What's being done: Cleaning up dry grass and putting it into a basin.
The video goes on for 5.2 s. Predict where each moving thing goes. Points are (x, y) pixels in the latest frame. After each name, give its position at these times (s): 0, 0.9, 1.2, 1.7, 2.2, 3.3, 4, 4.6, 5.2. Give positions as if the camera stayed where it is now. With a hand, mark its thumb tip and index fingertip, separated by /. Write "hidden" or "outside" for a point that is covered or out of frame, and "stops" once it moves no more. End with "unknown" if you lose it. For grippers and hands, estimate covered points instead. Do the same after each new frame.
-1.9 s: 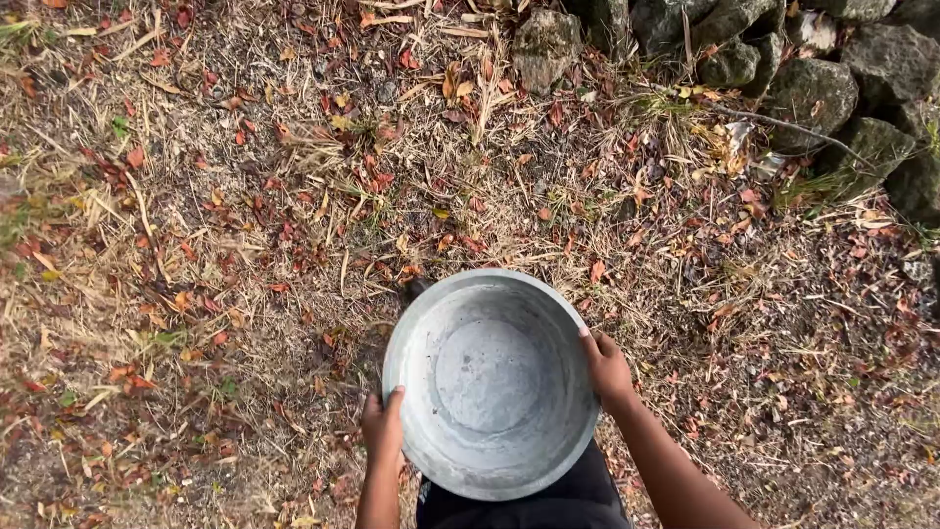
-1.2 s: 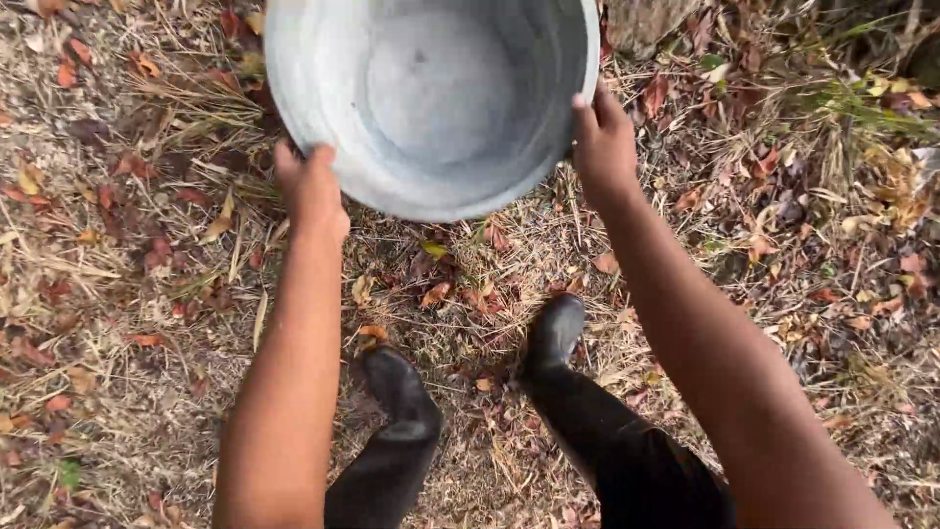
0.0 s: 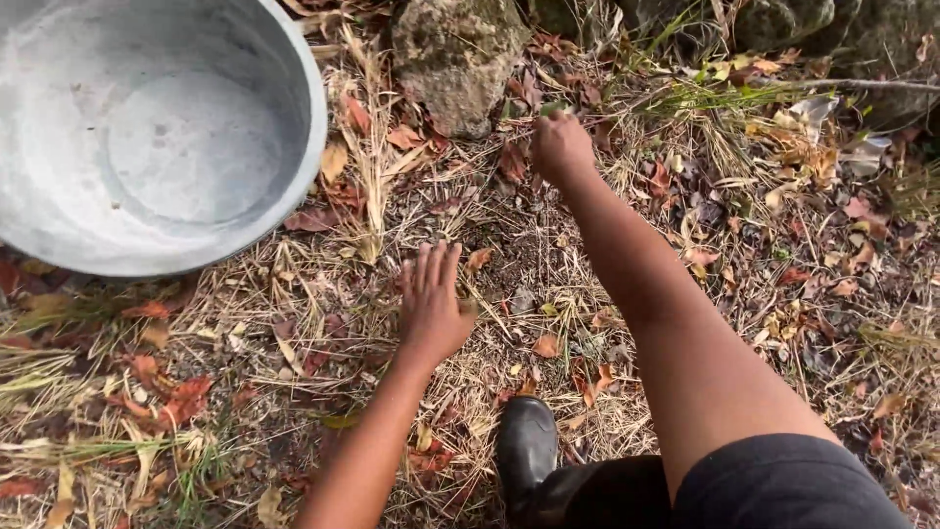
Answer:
bunch of grass and leafy weeds: hidden hidden hidden hidden (431, 146) (482, 293) (370, 306) (294, 306) (339, 350)
long curved branch: (852, 84) (852, 84) (852, 84) (852, 84) (852, 84) (852, 84) (893, 121) (766, 209) (766, 209)
left hand: (467, 297)/(450, 240) (514, 279)/(489, 214) (460, 270)/(442, 236) (377, 316)/(351, 289) (372, 322)/(346, 296) (457, 291)/(489, 297) (371, 295)/(391, 302) (297, 322)/(307, 325) (345, 361)/(346, 371)
right hand: (540, 131)/(540, 131) (571, 192)/(581, 196) (486, 222)/(495, 219) (471, 225)/(479, 175) (444, 154)/(446, 148) (496, 275)/(487, 292) (693, 229)/(686, 201) (452, 257)/(449, 246) (397, 316)/(389, 301)

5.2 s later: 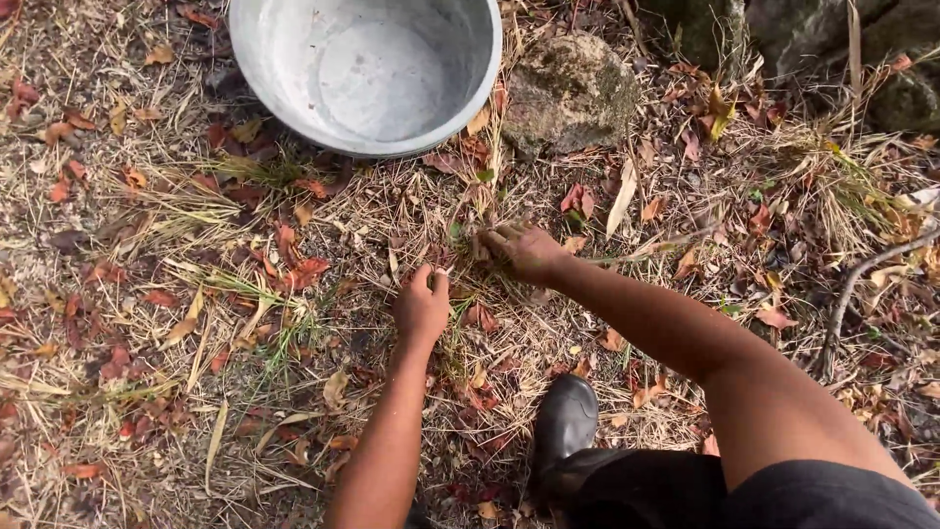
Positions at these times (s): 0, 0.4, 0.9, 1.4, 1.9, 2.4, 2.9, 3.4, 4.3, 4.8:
bunch of grass and leafy weeds: (438, 264) (422, 283) (452, 292) (443, 287) (495, 300) (498, 300) (477, 289) (493, 285) (154, 357) (267, 356)
left hand: (441, 274)/(436, 285) (429, 295)/(421, 292) (455, 286)/(456, 291) (440, 292)/(435, 291) (488, 299)/(482, 304) (487, 299)/(494, 306) (446, 283)/(480, 293) (467, 274)/(480, 292) (100, 333)/(108, 336) (320, 370)/(292, 349)
right hand: (489, 256)/(484, 243) (481, 206)/(485, 192) (525, 261)/(529, 260) (477, 290)/(502, 299) (472, 279)/(499, 293) (490, 284)/(509, 300) (453, 264)/(487, 259) (507, 302)/(502, 275) (169, 445)/(127, 329) (439, 384)/(468, 350)

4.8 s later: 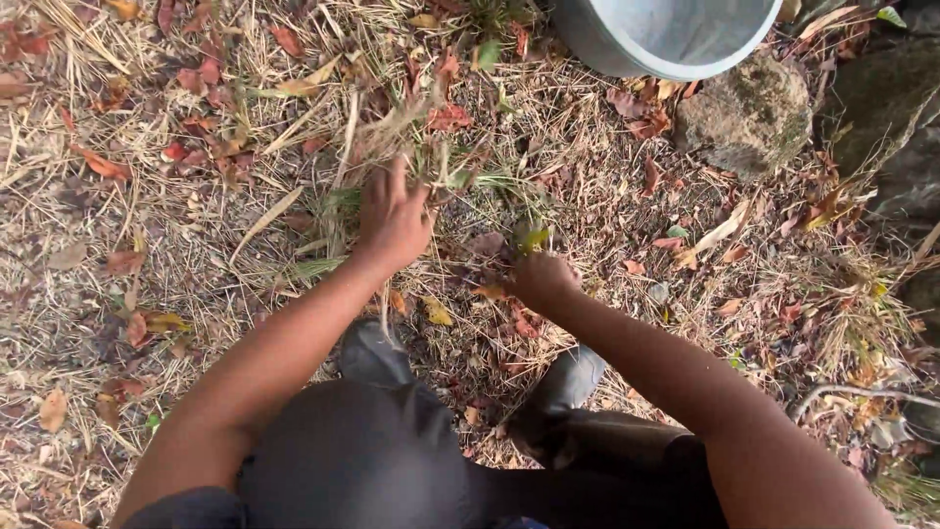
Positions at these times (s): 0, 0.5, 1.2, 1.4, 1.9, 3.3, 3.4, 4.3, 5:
bunch of grass and leafy weeds: (394, 169) (386, 223) (273, 183) (251, 168) (259, 159) (244, 87) (263, 75) (316, 172) (322, 169)
green and yellow grass tuft: hidden hidden outside outside outside outside outside (474, 15) (488, 37)
left hand: (432, 213)/(419, 177) (396, 262)/(391, 238) (232, 172)/(253, 194) (211, 160)/(224, 164) (256, 160)/(238, 163) (262, 79)/(234, 70) (275, 76)/(256, 71) (332, 165)/(332, 183) (328, 154)/(333, 177)
right hand: (504, 290)/(541, 276) (510, 285)/(528, 275) (419, 207)/(401, 203) (407, 170)/(381, 148) (436, 176)/(453, 151) (348, 132)/(348, 80) (412, 130)/(420, 67) (494, 38)/(511, 41) (502, 72)/(517, 86)

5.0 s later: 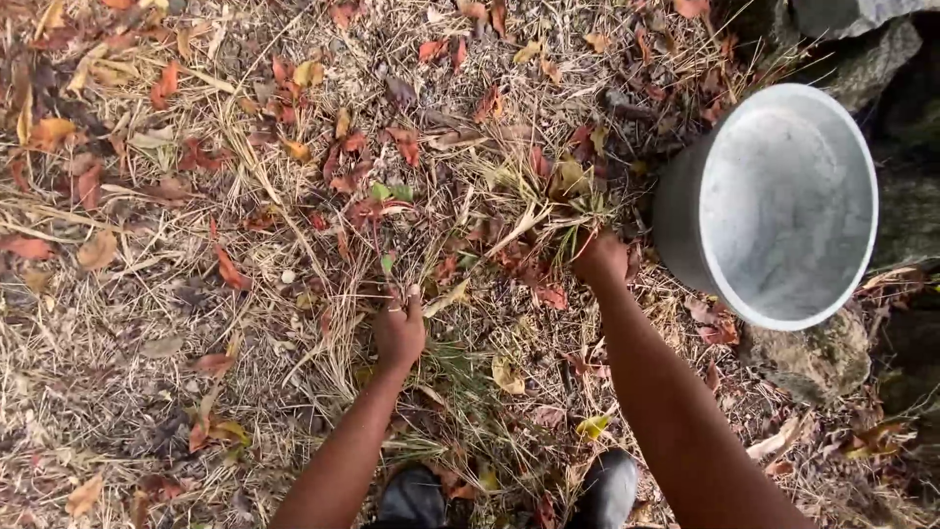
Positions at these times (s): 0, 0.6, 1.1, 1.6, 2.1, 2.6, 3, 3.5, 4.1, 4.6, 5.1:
gray round basin: (773, 206) (773, 206) (773, 206) (773, 206) (773, 206) (773, 206) (773, 206) (773, 206) (742, 183) (646, 59) (369, 34)
bunch of grass and leafy weeds: (399, 294) (413, 314) (357, 299) (354, 296) (354, 301) (522, 229) outside outside stops
green and yellow grass tuft: (582, 220) (411, 307) (350, 288) (344, 285) (346, 294) (521, 232) outside hidden hidden hidden hidden
left hand: (416, 292)/(412, 311) (429, 300)/(403, 294) (374, 294)/(366, 311) (374, 294)/(359, 288) (371, 288)/(366, 301) (536, 225)/(533, 206) outside (724, 208)/(705, 146) (642, 165)/(626, 138) outside outside/(175, 2)
right hand: (584, 245)/(593, 259) (433, 336)/(424, 314) (511, 228)/(543, 173) (509, 209)/(517, 181) (532, 213)/(532, 223) (557, 236)/(546, 258) outside (824, 194)/(829, 185) (822, 214)/(812, 219) (764, 142)/(764, 139) (489, 82)/(522, 76)

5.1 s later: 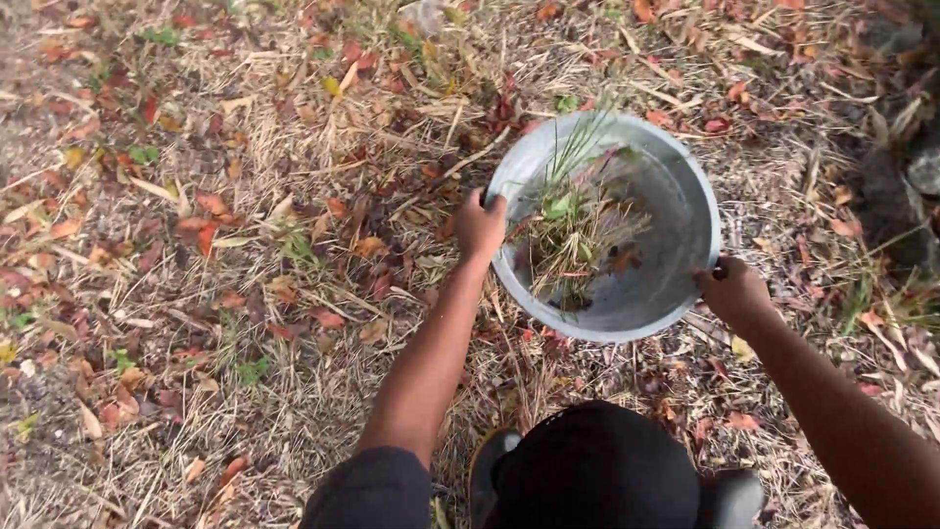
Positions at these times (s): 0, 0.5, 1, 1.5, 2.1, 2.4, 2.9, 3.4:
gray round basin: (604, 226) (503, 168) stops
left hand: (501, 195)/(492, 194) (438, 227)/(417, 206) (366, 214)/(351, 210) (240, 270)/(221, 270) (242, 264)/(238, 263) (199, 309)/(197, 308) (192, 323)/(185, 323) (164, 357)/(161, 356)
right hand: (693, 275)/(714, 273) (568, 184)/(569, 154) (357, 177)/(352, 173) (341, 217)/(345, 200) (330, 310)/(308, 309) (324, 274)/(294, 264) (317, 278)/(326, 274) (238, 352)/(218, 352)

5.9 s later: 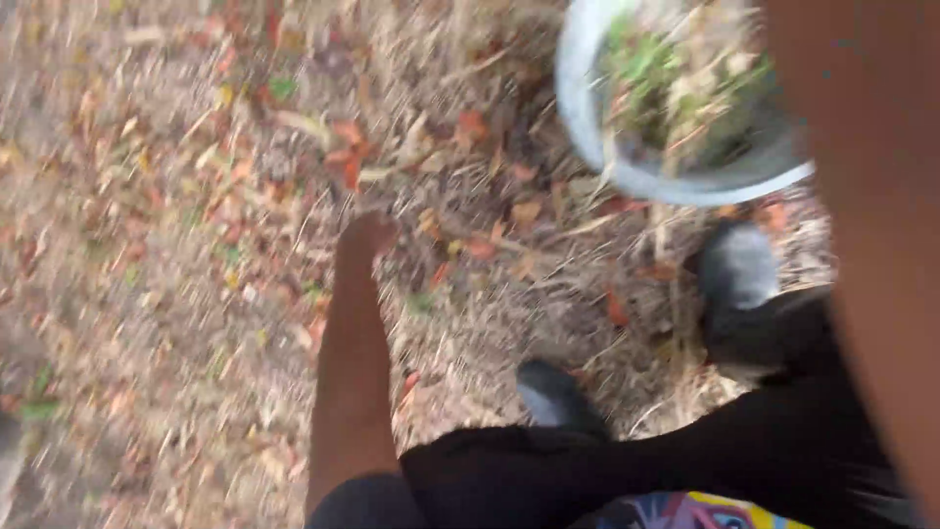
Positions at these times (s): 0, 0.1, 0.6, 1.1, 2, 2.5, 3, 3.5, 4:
gray round basin: (690, 88) (690, 88) (690, 88) (690, 88) outside (385, 5) stops
left hand: (392, 223)/(379, 218) (397, 225)/(382, 216) (480, 74)/(463, 64) (539, 28)/(517, 6) outside outside outside outside (560, 11)/(556, 21)

